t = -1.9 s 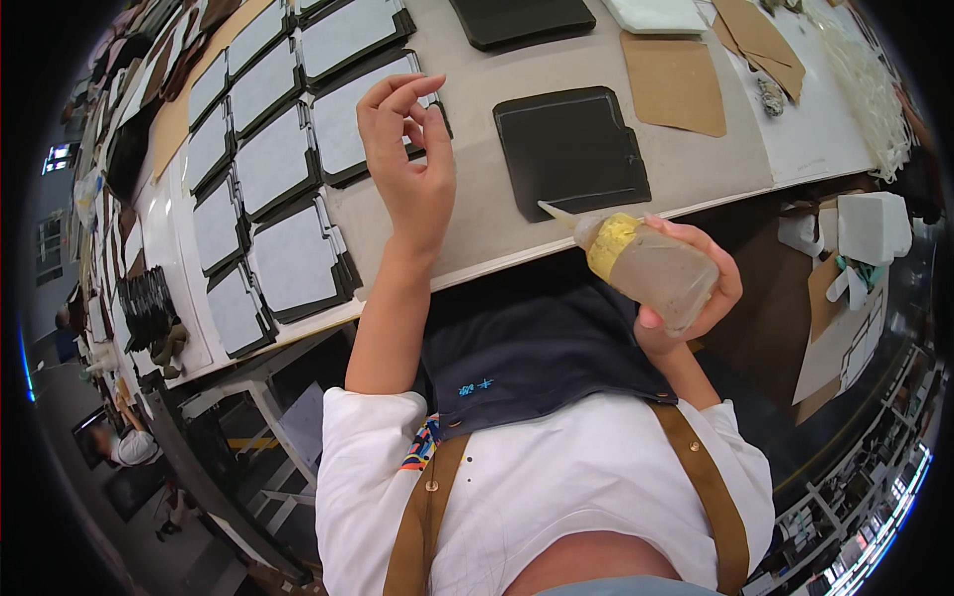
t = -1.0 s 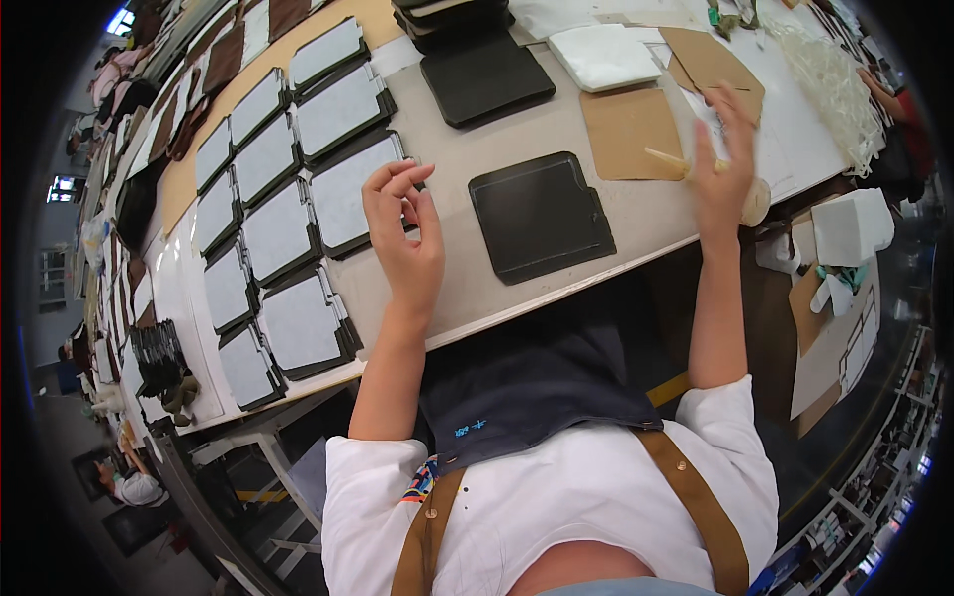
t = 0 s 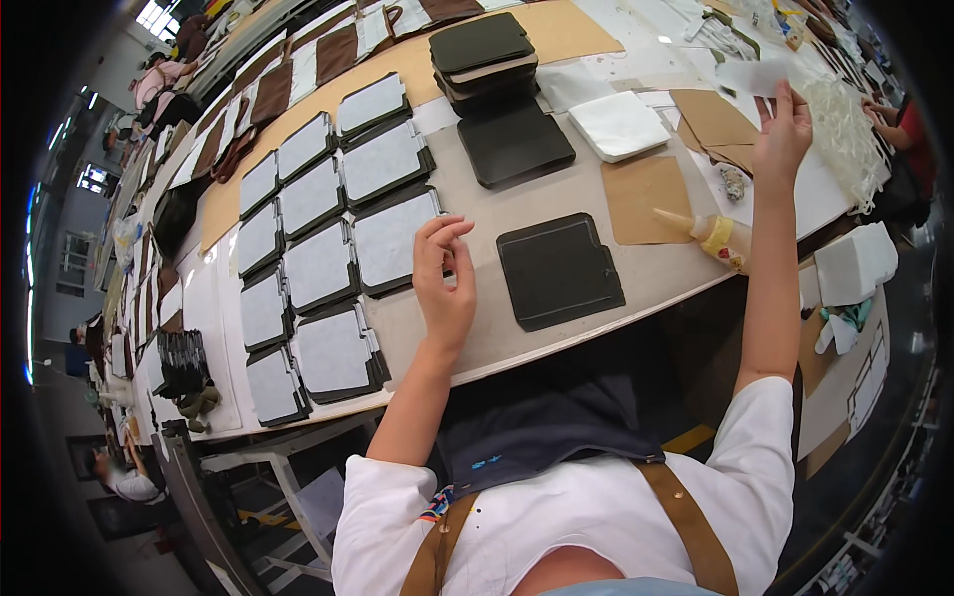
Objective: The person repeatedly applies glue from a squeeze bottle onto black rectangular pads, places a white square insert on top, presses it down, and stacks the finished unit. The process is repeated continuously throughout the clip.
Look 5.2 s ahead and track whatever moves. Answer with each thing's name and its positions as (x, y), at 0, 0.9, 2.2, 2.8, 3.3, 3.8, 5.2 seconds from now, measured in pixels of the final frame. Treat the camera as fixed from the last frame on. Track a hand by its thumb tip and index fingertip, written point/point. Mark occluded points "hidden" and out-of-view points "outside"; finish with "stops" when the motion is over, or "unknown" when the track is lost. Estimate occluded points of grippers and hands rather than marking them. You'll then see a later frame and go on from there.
thin white insert sheet: (753, 77) (569, 276) (554, 267) stops
left hand: (468, 248)/(473, 226) (530, 279)/(521, 244) (525, 289)/(517, 261) (521, 288)/(513, 261) (519, 293)/(510, 267) (525, 293)/(504, 247) (595, 338)/(597, 272)
right hand: (775, 84)/(771, 83) (607, 259)/(608, 257) (591, 250)/(600, 236) (593, 252)/(594, 238) (602, 272)/(598, 242) (598, 265)/(603, 213) (633, 305)/(626, 292)

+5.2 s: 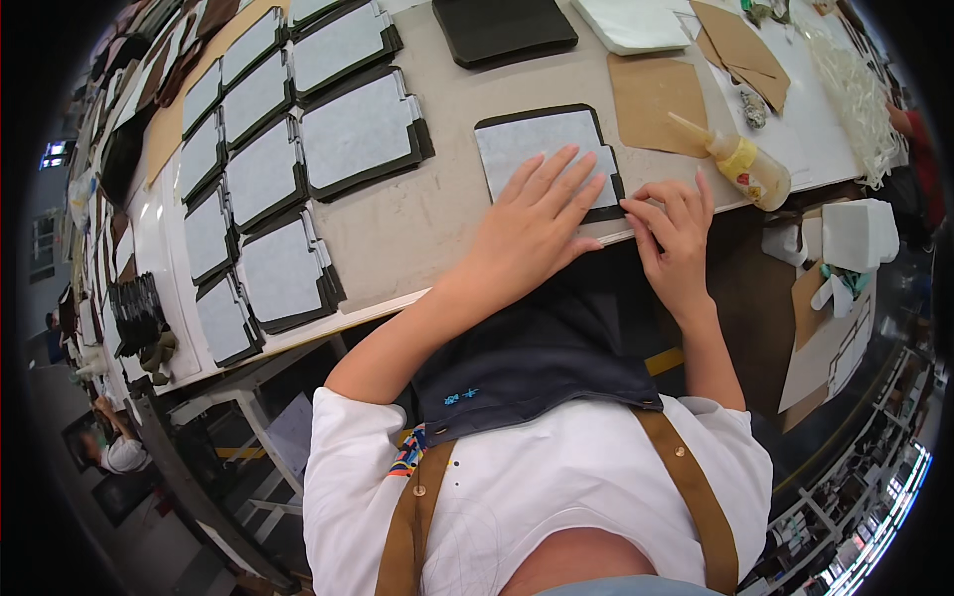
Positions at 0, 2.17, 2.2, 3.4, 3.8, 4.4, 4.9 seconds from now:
black rectangular pad: (547, 167) (547, 167) (547, 167) (272, 45) (256, 52) stops
thin white insert sheet: (544, 161) (544, 161) (544, 161) (273, 46) (256, 52) stops
left hand: (588, 251)/(597, 175) (466, 220)/(485, 239) (463, 214)/(480, 228) (235, 55)/(235, 58) (226, 56)/(207, 56) (503, 207)/(503, 147) (513, 206)/(504, 146)
right hand: (634, 218)/(628, 202) (642, 206)/(639, 203) (642, 208)/(641, 205) (631, 177)/(627, 163) (636, 185)/(630, 171) (762, 193)/(770, 183) (784, 193)/(796, 164)

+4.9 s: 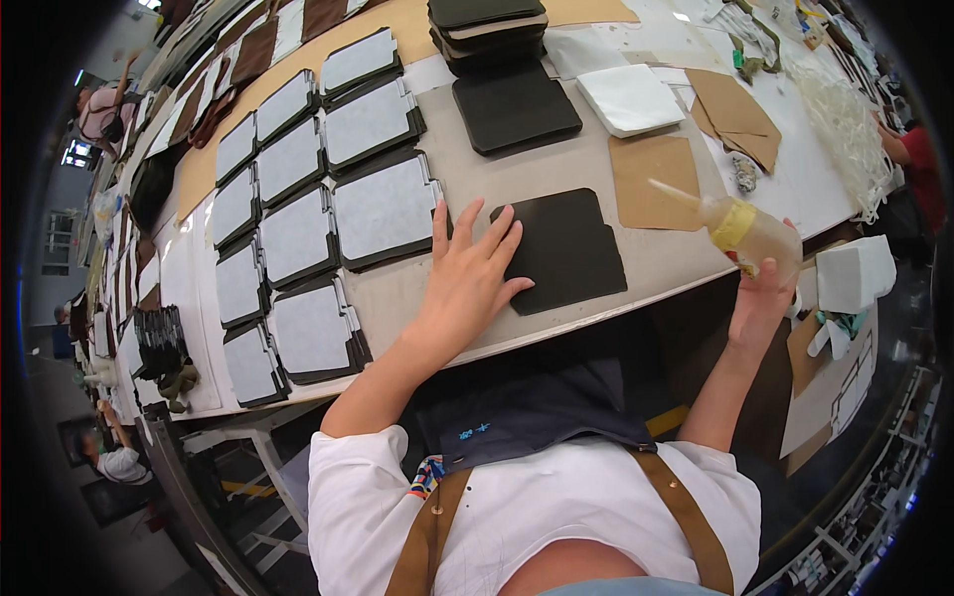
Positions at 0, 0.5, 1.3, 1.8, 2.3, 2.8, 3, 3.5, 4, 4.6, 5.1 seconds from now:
glue squeeze bottle with yellow tape: (750, 238) (695, 230) (692, 234) (683, 240) (628, 242) (606, 203) (603, 182) (601, 185) (659, 212) (691, 167) (697, 188)
left hand: (525, 282)/(517, 228) (530, 282)/(519, 228) (489, 234)/(485, 228) (483, 227)/(477, 222) (479, 223)/(474, 218) (471, 218)/(465, 213) stops
right hand: (770, 256)/(784, 224) (706, 242)/(739, 220) (701, 245)/(735, 223) (683, 249)/(729, 226) (621, 261)/(676, 218) (616, 223)/(650, 153) (618, 190)/(632, 124) (616, 188)/(615, 125) (706, 204)/(661, 157) (723, 165)/(718, 125) (723, 193)/(718, 140)

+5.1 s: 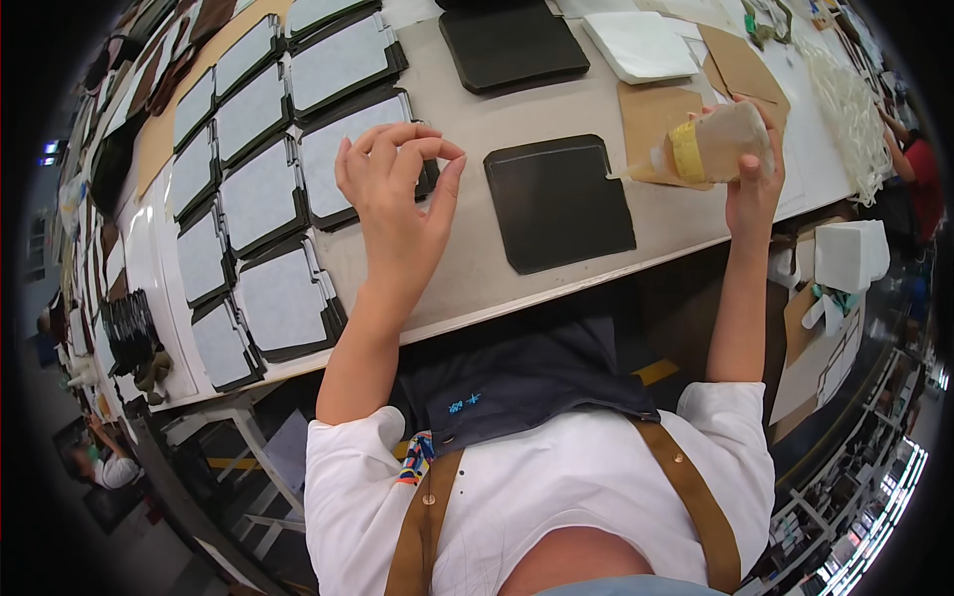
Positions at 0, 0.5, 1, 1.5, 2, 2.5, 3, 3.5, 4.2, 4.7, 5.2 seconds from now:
glue squeeze bottle with yellow tape: (714, 146) (730, 161) (730, 178) (732, 204) (731, 292) (695, 309) (613, 323) (749, 215) (751, 217) stops
thin white insert sheet: outside outside outside outside outside outside outside outside (590, 1) outside (539, 169)
right hand: (747, 157)/(737, 99) (756, 179)/(747, 110) (758, 199)/(741, 120) (768, 227)/(748, 145) (749, 311)/(767, 274) (693, 339)/(750, 300) (598, 366)/(682, 307) (776, 228)/(783, 215) (605, 4)/outside outside (588, 165)/(578, 142)

